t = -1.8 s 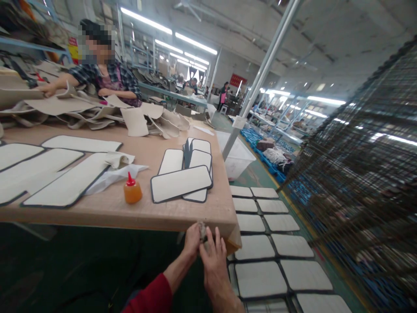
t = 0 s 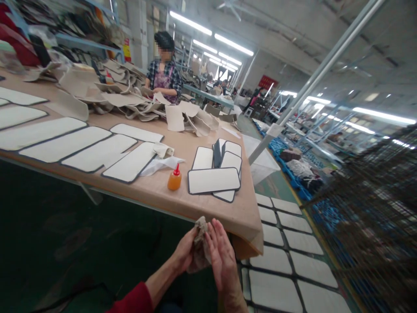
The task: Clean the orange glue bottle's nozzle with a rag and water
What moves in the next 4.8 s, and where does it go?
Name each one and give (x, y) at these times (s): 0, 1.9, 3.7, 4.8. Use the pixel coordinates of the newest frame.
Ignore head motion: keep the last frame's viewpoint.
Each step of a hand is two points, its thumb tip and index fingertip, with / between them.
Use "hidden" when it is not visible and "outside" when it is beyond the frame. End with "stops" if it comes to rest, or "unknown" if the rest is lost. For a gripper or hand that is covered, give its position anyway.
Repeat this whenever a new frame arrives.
crumpled beige rag: (200, 241) (214, 224) hidden hidden
left hand: (203, 229)/(206, 229) (214, 222)/(214, 215) (148, 261)/(158, 246) (183, 182)/(167, 171)
right hand: (219, 241)/(215, 224) (208, 229)/(210, 216) (169, 264)/(158, 274) unknown

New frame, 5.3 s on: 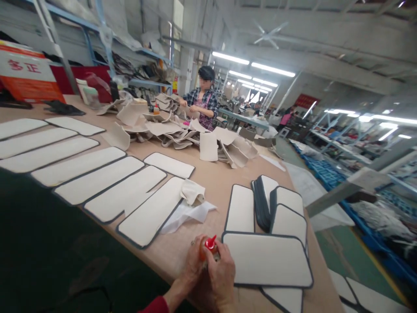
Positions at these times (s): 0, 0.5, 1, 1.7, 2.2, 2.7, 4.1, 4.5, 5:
orange glue bottle with red nozzle: (207, 250) (232, 271) outside outside outside outside outside outside outside
crumpled beige rag: hidden (244, 285) outside hidden outside outside outside outside outside
left hand: (209, 248)/(207, 238) (236, 284)/(238, 258) outside unknown
right hand: (207, 248)/(211, 242) (235, 269)/(235, 267) outside unknown

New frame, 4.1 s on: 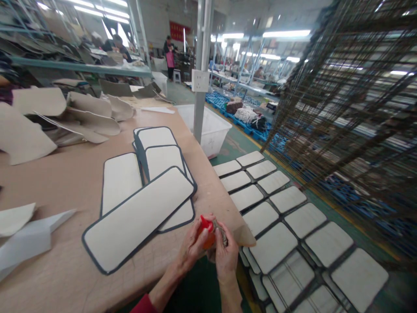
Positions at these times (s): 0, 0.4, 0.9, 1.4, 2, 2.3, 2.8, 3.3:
orange glue bottle with red nozzle: (207, 233) (207, 232) (205, 233) (207, 232) (208, 227) (211, 226) stops
crumpled beige rag: (219, 237) (223, 237) (222, 244) (221, 238) (221, 224) (225, 229) (224, 226) (221, 222)
right hand: (217, 229)/(216, 223) (219, 230)/(215, 227) (217, 236)/(212, 232) (216, 227)/(208, 220) (218, 218)/(212, 214) (220, 222)/(215, 215) (221, 220)/(215, 214) (219, 219)/(213, 214)

